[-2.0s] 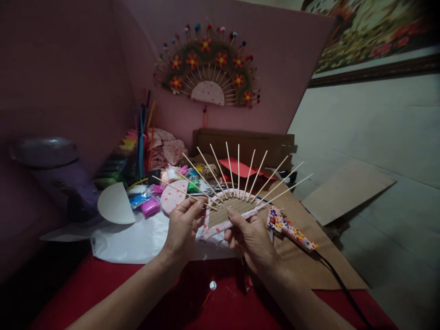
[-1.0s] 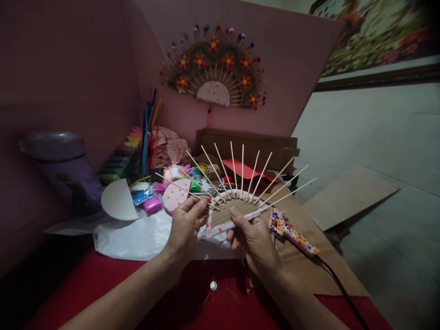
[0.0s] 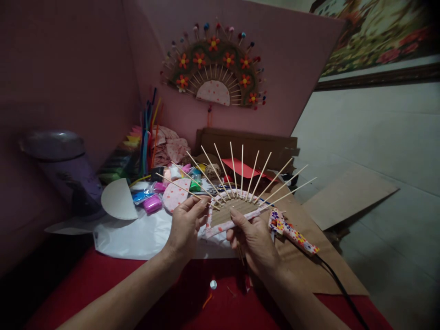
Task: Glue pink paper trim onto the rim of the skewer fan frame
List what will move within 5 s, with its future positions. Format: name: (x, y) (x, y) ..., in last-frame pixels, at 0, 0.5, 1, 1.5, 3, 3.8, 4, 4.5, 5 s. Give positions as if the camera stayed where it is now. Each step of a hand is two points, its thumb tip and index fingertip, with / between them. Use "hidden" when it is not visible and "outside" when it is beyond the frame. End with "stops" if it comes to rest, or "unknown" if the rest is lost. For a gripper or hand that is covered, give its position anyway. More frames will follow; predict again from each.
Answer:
left hand: (209, 199)/(210, 199) (209, 200)/(210, 199) (210, 200)/(210, 200) (210, 200)/(210, 200) (210, 200)/(211, 200) (210, 201)/(211, 200) (211, 200)/(211, 200) (211, 202)/(211, 200) (212, 209)/(211, 200)

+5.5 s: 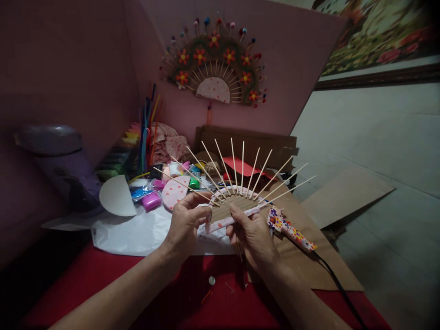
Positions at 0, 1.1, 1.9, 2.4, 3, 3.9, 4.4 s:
left hand: (212, 211)/(212, 197) (210, 210)/(209, 197) (208, 212)/(207, 198) (211, 212)/(209, 200) (210, 204)/(210, 199) (207, 193)/(206, 199) (207, 193)/(207, 198)
right hand: (233, 206)/(231, 215) (243, 202)/(234, 211) (243, 204)/(233, 206) (230, 209)/(229, 208) (228, 210)/(233, 212) (227, 209)/(226, 210) (226, 208)/(223, 209)

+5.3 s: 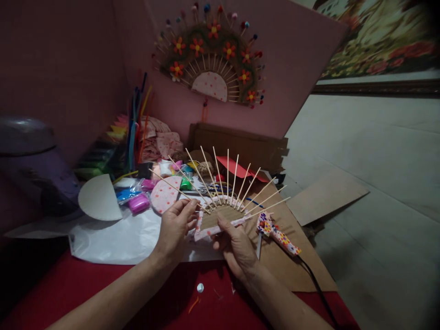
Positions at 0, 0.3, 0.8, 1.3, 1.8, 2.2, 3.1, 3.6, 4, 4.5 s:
cardboard fan frame with wooden skewers and pink trim: (221, 212) (223, 212) (222, 212) (221, 212) (221, 212) (221, 212) (228, 210) (239, 216) (242, 219) (242, 223)
left hand: (199, 201)/(199, 203) (201, 206)/(200, 205) (200, 207)/(199, 203) (197, 200)/(200, 201) (198, 200)/(200, 203) (198, 201)/(200, 202) (207, 214)/(204, 201) (208, 221)/(204, 204) stops
right hand: (220, 216)/(216, 219) (220, 217)/(218, 219) (220, 218)/(220, 216) (218, 218)/(217, 224) (218, 218)/(218, 226) (219, 218)/(217, 217) (222, 216)/(217, 215) (229, 222)/(227, 216) (227, 225)/(226, 216) (226, 227)/(223, 225)

